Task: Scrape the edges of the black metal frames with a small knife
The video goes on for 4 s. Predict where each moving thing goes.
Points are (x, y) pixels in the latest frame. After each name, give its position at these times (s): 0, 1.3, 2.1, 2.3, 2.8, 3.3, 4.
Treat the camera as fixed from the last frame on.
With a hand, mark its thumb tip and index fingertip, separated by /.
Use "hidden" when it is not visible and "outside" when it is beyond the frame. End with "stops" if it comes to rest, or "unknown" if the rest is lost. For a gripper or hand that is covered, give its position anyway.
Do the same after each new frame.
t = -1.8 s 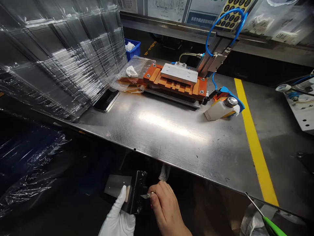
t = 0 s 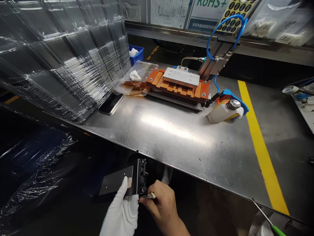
black metal frame with shiny panel: (124, 181) (94, 193) (94, 192) (95, 191) (97, 190) (103, 183) (106, 184)
small knife: (151, 196) (146, 207) (149, 208) (149, 208) (152, 208) (154, 182) (175, 187)
left hand: (131, 194)/(125, 177) (125, 184)/(126, 180) (131, 182)/(134, 181) (130, 182)/(132, 179) (131, 183)/(134, 181) (131, 181)/(133, 177) (133, 187)/(130, 183)
right hand: (143, 199)/(150, 199) (143, 194)/(135, 204) (144, 194)/(136, 203) (144, 196)/(136, 205) (144, 195)/(139, 206) (158, 187)/(149, 181) (147, 197)/(158, 190)

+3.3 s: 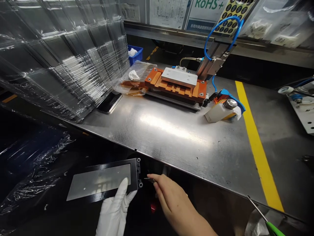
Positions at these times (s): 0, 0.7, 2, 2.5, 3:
black metal frame with shiny panel: (101, 181) (104, 182) (120, 179) (116, 181) (111, 184)
small knife: (152, 180) (173, 185) (177, 185) stops
left hand: (129, 180)/(132, 175) (131, 186)/(128, 181) (136, 194)/(136, 187) unknown
right hand: (156, 185)/(147, 179) (145, 195)/(156, 188) (146, 207)/(160, 196) (147, 214)/(162, 200) (147, 211)/(163, 193)

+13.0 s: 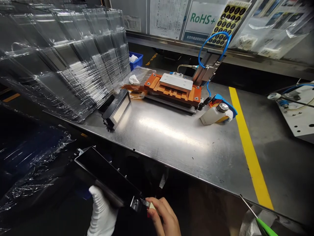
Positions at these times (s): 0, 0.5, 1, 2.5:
black metal frame: (108, 177) (102, 187) (116, 181) (117, 185)
small knife: hidden (168, 194) (142, 221) (153, 200)
left hand: (106, 192)/(111, 178) (95, 170)/(120, 160) (107, 174)/(116, 166) (122, 182)/(123, 170)

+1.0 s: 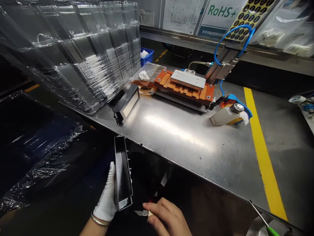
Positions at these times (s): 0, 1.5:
small knife: (147, 213) (157, 194)
left hand: (114, 165)/(123, 159) (129, 173)/(130, 163)
right hand: (148, 220)/(142, 208) (161, 198)/(155, 190)

